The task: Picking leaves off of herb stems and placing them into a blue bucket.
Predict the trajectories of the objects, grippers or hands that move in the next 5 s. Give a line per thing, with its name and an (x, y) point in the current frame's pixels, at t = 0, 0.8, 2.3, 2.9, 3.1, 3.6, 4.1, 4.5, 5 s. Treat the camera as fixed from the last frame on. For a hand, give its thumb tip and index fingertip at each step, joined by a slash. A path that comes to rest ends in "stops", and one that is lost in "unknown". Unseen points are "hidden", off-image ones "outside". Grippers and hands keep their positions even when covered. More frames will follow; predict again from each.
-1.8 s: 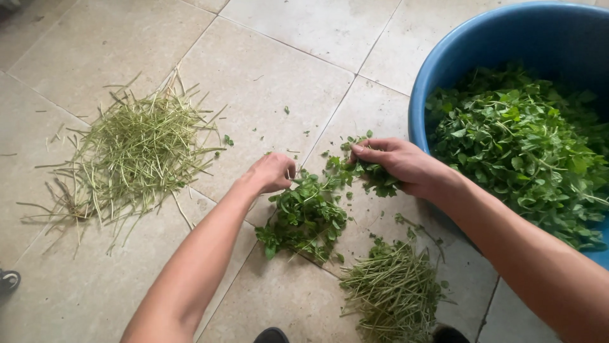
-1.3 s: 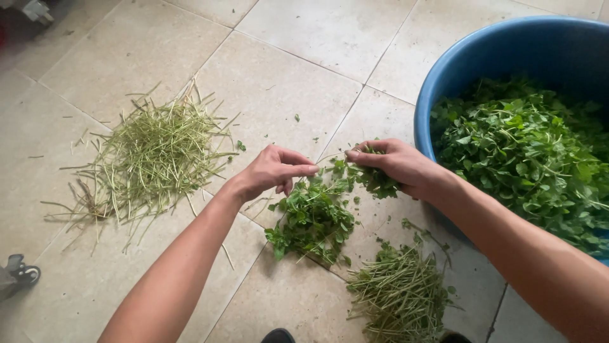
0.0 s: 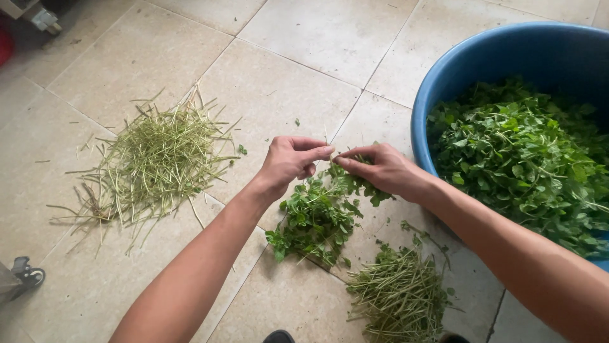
handful of herb leaves: (369, 183) (371, 176) (385, 177) (384, 177) (386, 176) (381, 171) (386, 168) (370, 172) (374, 173)
thin herb sprig: (333, 155) (325, 134) hidden hidden hidden hidden hidden hidden hidden
long leafy herb sprig: hidden hidden hidden hidden (334, 230) (336, 167) (334, 171) (340, 170) (334, 168)
left hand: (329, 151)/(326, 145) (331, 136)/(323, 134) (225, 126)/(214, 127) (314, 234)/(318, 232) (324, 225)/(324, 226) (330, 177)/(338, 164) (336, 168)/(339, 161) (340, 172)/(343, 165) (336, 168)/(338, 161)
right hand: (340, 162)/(341, 163) (344, 146)/(344, 151) (368, 145)/(368, 158) (358, 155)/(356, 157) (362, 154)/(359, 154) (359, 140)/(355, 141) (368, 131)/(363, 138) (340, 154)/(344, 139) (350, 160)/(349, 161)

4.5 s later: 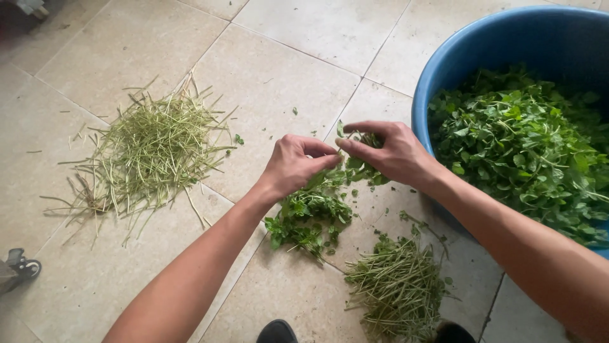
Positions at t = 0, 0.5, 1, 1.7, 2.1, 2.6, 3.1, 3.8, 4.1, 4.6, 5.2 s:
handful of herb leaves: (369, 162) (373, 163) (363, 176) (371, 167) (358, 172) (382, 146) (355, 160) (373, 126) (374, 135) (373, 125) (524, 148)
long leafy herb sprig: (338, 160) (332, 159) (327, 152) (326, 142) (327, 140) (315, 138) (302, 134) (322, 116) (310, 115) (318, 119) hidden
left hand: (338, 162)/(341, 155) (334, 158)/(336, 151) (329, 130)/(321, 128) (331, 127)/(321, 123) (331, 127)/(321, 124) (310, 115)/(299, 115) (286, 104)/(276, 111) (305, 96)/(294, 107) (294, 97)/(283, 110) (324, 112)/(313, 117) (297, 182)/(295, 184)
right hand: (338, 144)/(342, 128) (348, 150)/(347, 151) (336, 154)/(332, 155) (352, 131)/(350, 144) (331, 147)/(332, 149) (368, 107)/(368, 123) (344, 150)/(332, 132) (367, 114)/(366, 115) (352, 127)/(352, 126) (358, 114)/(358, 115) (492, 80)/(505, 72)

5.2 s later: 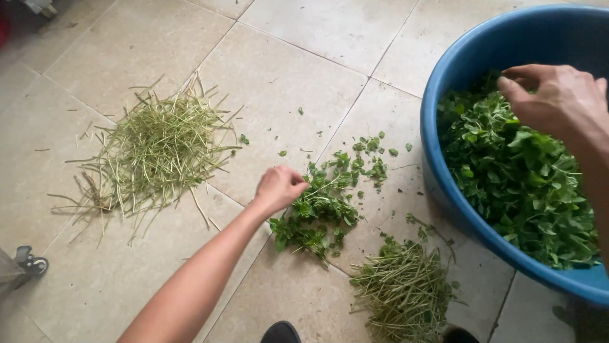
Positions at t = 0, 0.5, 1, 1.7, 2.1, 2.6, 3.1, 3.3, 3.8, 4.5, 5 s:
small bunch of herb leaves: hidden hidden hidden hidden hidden (381, 124) (366, 145) (360, 157) (395, 153) (389, 155) (389, 141)
thin herb sprig: hidden hidden hidden (353, 149) (337, 139) (330, 124) (346, 138) (342, 147) hidden hidden hidden
leafy herb sprig: hidden hidden hidden hidden hidden hidden hidden hidden hidden (324, 174) (352, 155)
left hand: (302, 183)/(301, 185) (306, 176)/(306, 178) (322, 140)/(312, 124) (353, 151)/(352, 147) (334, 126)/(329, 130) (326, 118)/(321, 120) (347, 136)/(345, 132) (348, 145)/(349, 141) (302, 167)/(303, 165) (318, 175)/(322, 169) (347, 165)/(350, 156)
right hand: (504, 83)/(517, 75) (376, 149)/(369, 141) (358, 161)/(359, 159) (359, 132)/(359, 136) (362, 160)/(366, 168) (379, 119)/(375, 131) (357, 139)/(354, 138) (358, 137)/(356, 143) (383, 132)/(379, 142) (378, 142)/(373, 150) (357, 133)/(356, 135)

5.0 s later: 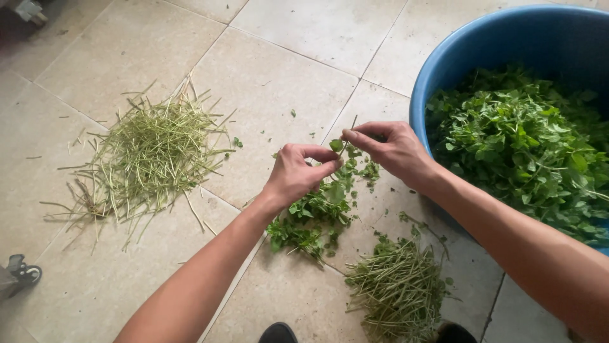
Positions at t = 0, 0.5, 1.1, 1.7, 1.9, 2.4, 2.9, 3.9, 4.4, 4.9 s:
small bunch of herb leaves: (375, 140) (377, 137) (379, 134) (368, 143) (373, 144) (357, 165) (372, 142) (379, 149) (380, 154) (371, 150)
leafy herb sprig: (340, 155) (334, 147) (327, 152) (345, 160) (339, 160) (320, 146) (316, 133) hidden hidden hidden
left hand: (336, 166)/(338, 156) (336, 156)/(336, 148) (331, 156)/(328, 151) (342, 165)/(343, 157) (331, 162)/(333, 155) (323, 143)/(315, 139) (316, 131)/(307, 131) (223, 128)/(220, 127) (318, 185)/(321, 188) (317, 169)/(317, 160)
right hand: (343, 133)/(343, 136) (357, 131)/(344, 122) (374, 121)/(376, 132) (336, 147)/(333, 141) (350, 149)/(349, 156) (340, 163)/(335, 168) (356, 127)/(359, 139) (374, 123)/(370, 136) (365, 137)/(358, 150) (353, 151)/(349, 158)

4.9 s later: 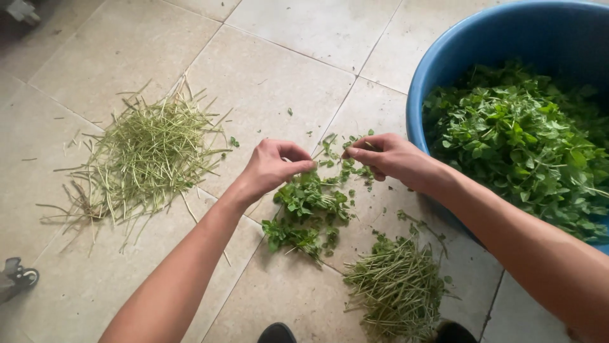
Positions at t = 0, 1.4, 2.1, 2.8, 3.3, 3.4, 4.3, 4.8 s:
small bunch of herb leaves: (367, 151) (368, 154) (363, 155) (360, 154) (378, 158) (377, 158) (364, 152) (356, 157)
leafy herb sprig: (322, 155) (308, 151) (310, 136) (305, 132) hidden hidden hidden hidden
leafy herb sprig: hidden hidden hidden hidden hidden hidden (334, 164) (324, 153)
left hand: (313, 169)/(313, 161) (308, 145)/(307, 144) (305, 129)/(298, 131) (302, 126)/(296, 124) (321, 193)/(328, 190) (325, 199)/(328, 198) (330, 168)/(330, 163) (326, 144)/(320, 147)
right hand: (350, 151)/(346, 158) (354, 155)/(347, 168) (348, 141)/(346, 152) (354, 140)/(347, 148) (366, 139)/(361, 145) (365, 141)/(359, 145) (342, 155)/(344, 156) (332, 158)/(328, 157)

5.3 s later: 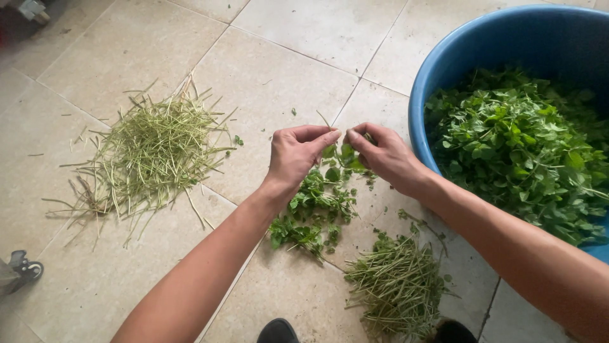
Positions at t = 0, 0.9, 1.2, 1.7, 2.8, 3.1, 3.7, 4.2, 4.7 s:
small bunch of herb leaves: (364, 143) (371, 138) (361, 154) (364, 146) (397, 152) (375, 162) (369, 159) (400, 139) (403, 143)
short herb sprig: hidden hidden hidden hidden hidden (345, 147) (349, 145) (378, 123) hidden
left hand: (340, 133)/(335, 130) (324, 135)/(322, 120) (321, 132)/(315, 123) (337, 135)/(332, 133) (351, 197)/(351, 198) (339, 147)/(336, 144) (348, 146)/(344, 140) (339, 162)/(338, 154) (321, 173)/(324, 176)
right hand: (347, 134)/(343, 143) (355, 123)/(356, 135) (342, 153)/(336, 150) (356, 135)/(353, 144) (374, 124)/(371, 130) (358, 141)/(352, 144) (349, 152)/(348, 153) (386, 113)/(382, 121) (383, 118)/(380, 123)

